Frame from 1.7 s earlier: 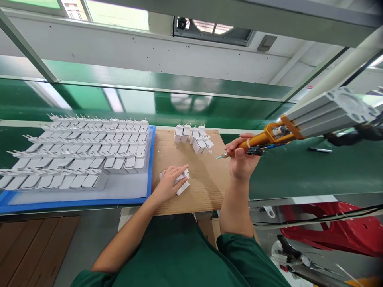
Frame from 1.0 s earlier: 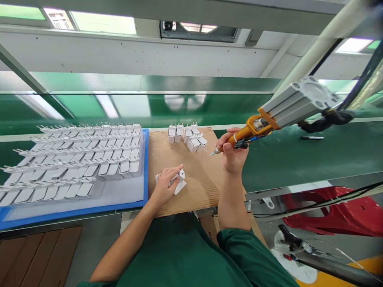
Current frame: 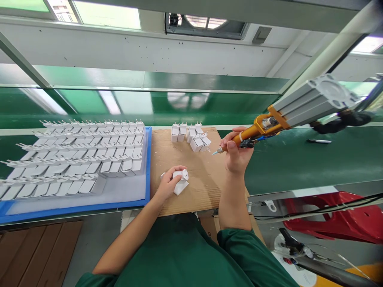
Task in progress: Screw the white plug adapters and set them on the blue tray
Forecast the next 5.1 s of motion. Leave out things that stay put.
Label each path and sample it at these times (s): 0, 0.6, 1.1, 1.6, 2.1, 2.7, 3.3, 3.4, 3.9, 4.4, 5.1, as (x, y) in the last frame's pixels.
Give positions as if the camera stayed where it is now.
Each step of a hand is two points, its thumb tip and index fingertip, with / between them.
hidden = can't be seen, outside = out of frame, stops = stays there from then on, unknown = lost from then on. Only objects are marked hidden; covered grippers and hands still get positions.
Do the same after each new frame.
orange pneumatic tool with gray cylinder: (268, 123) (267, 122) (269, 122) (269, 122) (269, 121) (269, 121) (269, 122) (276, 124) (248, 134) (269, 123) (274, 130)
white plug adapter: (181, 175) (182, 177) (183, 176) (185, 181) (185, 182) (182, 182) (182, 182) (159, 184) (100, 188) stops
left hand: (182, 175)/(185, 169) (182, 177)/(189, 172) (183, 177)/(190, 173) (188, 181)/(192, 174) (190, 182)/(192, 174) (185, 181)/(183, 175) (186, 186)/(186, 178) (167, 188)/(164, 180) (111, 193)/(106, 185) (111, 188)/(100, 182) (177, 141)/(175, 132)
right hand: (229, 141)/(234, 132) (226, 140)/(233, 131) (226, 139)/(233, 132) (226, 139)/(233, 131) (226, 139)/(233, 132) (225, 139)/(233, 132) (227, 140)/(236, 133) (228, 141)/(237, 134) (227, 140)/(235, 131) (226, 141)/(235, 131) (236, 149)/(239, 137)

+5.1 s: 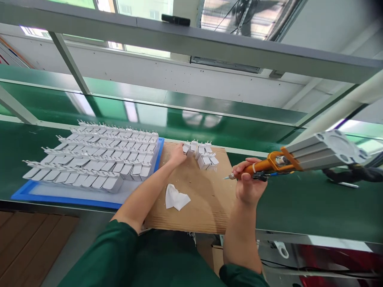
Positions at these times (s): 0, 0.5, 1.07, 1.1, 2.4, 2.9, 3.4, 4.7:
orange pneumatic tool with gray cylinder: (281, 161) (283, 164) (275, 166) (275, 167) (287, 178) (295, 179) hidden hidden
white plug adapter: (186, 149) (189, 186) (190, 186) (190, 186) (192, 187) (191, 188) (191, 188) (192, 191)
left hand: (185, 156)/(185, 146) (185, 195)/(192, 180) (188, 185)/(189, 181) (189, 186)/(189, 180) (191, 194)/(194, 179) (191, 194)/(193, 179) (191, 194)/(193, 179) (201, 201)/(194, 184)
right hand: (242, 173)/(246, 162) (237, 178)/(242, 163) (236, 186)/(239, 168) (237, 189)/(239, 170) (227, 197)/(232, 175) (226, 197)/(229, 176) (226, 199)/(230, 178) (221, 214)/(224, 180)

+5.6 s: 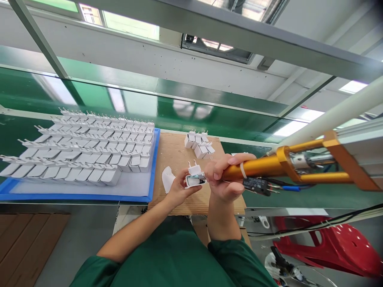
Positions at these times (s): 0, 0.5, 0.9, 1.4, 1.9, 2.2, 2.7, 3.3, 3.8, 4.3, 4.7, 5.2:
orange pneumatic tool with gray cylinder: hidden hidden hidden hidden (260, 138) (263, 129) (209, 123) stops
white plug adapter: (194, 179) (194, 178) (193, 179) (184, 180) (182, 183) (177, 181) (156, 178) (153, 178) (150, 176) (151, 178) (149, 179) (153, 181)
white wiping cloth: (168, 179) (168, 179) (168, 179) (168, 179) (168, 179) (168, 179) (176, 185) (154, 192) (145, 192) (155, 186) (163, 180) (167, 174)
left hand: (203, 187)/(196, 173) (202, 187)/(196, 172) (200, 188)/(194, 173) (188, 188)/(184, 173) (183, 188)/(183, 175) (177, 185)/(178, 172) (159, 185)/(153, 169) (153, 181)/(151, 168) (152, 183)/(149, 169) (151, 182)/(150, 170) (148, 182)/(145, 168) (155, 188)/(150, 168)
right hand: (241, 192)/(232, 165) (239, 190)/(233, 165) (240, 196)/(232, 166) (247, 191)/(240, 164) (238, 154)/(244, 144) (234, 145)/(252, 136) (184, 191)/(183, 187) (161, 191)/(158, 188) (154, 193)/(154, 190) (161, 188)/(153, 188) (175, 179)/(167, 178) (175, 176)/(171, 170)

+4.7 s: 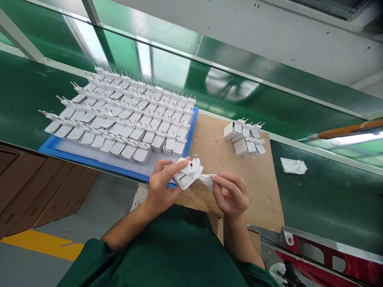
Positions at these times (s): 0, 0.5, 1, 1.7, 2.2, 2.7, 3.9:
white plug adapter: (188, 174) (190, 176) (190, 176) (188, 186) (187, 190) (180, 189) (145, 157)
white wiping cloth: (206, 181) (211, 174) (204, 161) stops
left hand: (184, 174)/(188, 162) (194, 186)/(187, 158) (194, 188)/(185, 160) (185, 185)/(187, 160) (183, 189)/(187, 163) (179, 193)/(179, 177) (148, 170)/(151, 163)
right hand: (215, 179)/(210, 179) (218, 176)/(215, 170) (205, 181)/(199, 176) (202, 181)/(199, 173) (203, 191)/(199, 184) (195, 187)/(189, 180) (155, 180)/(150, 166)

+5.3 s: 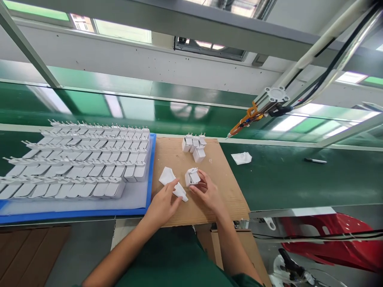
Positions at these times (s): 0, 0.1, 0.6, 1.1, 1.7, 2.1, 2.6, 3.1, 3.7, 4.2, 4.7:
orange pneumatic tool with gray cylinder: (254, 114) (254, 114) (259, 115) (297, 158) (310, 168) (308, 170) (305, 171) (308, 172) (323, 182) (328, 183) (330, 186)
white plug adapter: (193, 177) (189, 181) (191, 188) (190, 186) (193, 185) (193, 188) (191, 188) (191, 188) (187, 188) (191, 191) (191, 192)
left hand: (179, 196)/(181, 181) (187, 193)/(185, 173) (195, 198)/(192, 174) (186, 183)/(186, 185) (191, 193)/(190, 178) (189, 194)/(191, 178) (188, 194)/(189, 178) (189, 194)/(189, 178) (190, 196)/(186, 180) (199, 199)/(192, 182) (200, 199)/(192, 180)
right hand: (194, 186)/(198, 171) (208, 172)/(216, 159) (232, 139)/(240, 129) (245, 187)/(241, 164) (237, 210)/(238, 176) (235, 208)/(237, 174) (234, 202)/(236, 176) (235, 205)/(234, 177) (234, 220)/(234, 179) (230, 225)/(227, 180) (231, 224)/(226, 183)

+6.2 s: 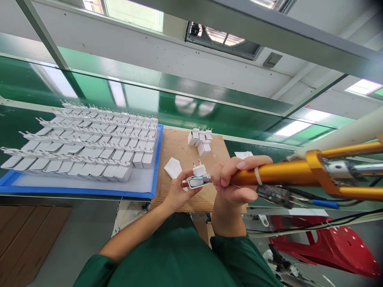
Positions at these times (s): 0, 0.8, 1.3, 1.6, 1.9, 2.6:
orange pneumatic tool with gray cylinder: hidden (308, 152) (273, 123) (259, 102) stops
white plug adapter: (197, 179) (180, 175) (175, 172) (174, 170) (171, 171) (170, 179)
left hand: (202, 189)/(197, 172) (183, 181)/(176, 168) (179, 180)/(170, 171) (177, 178)/(168, 170) (176, 178)/(167, 171) (168, 182)/(170, 174)
right hand: (250, 200)/(241, 171) (250, 172)/(251, 151) (227, 149)/(252, 137) (202, 167)/(200, 160) (181, 172)/(176, 166) (177, 163)/(173, 154)

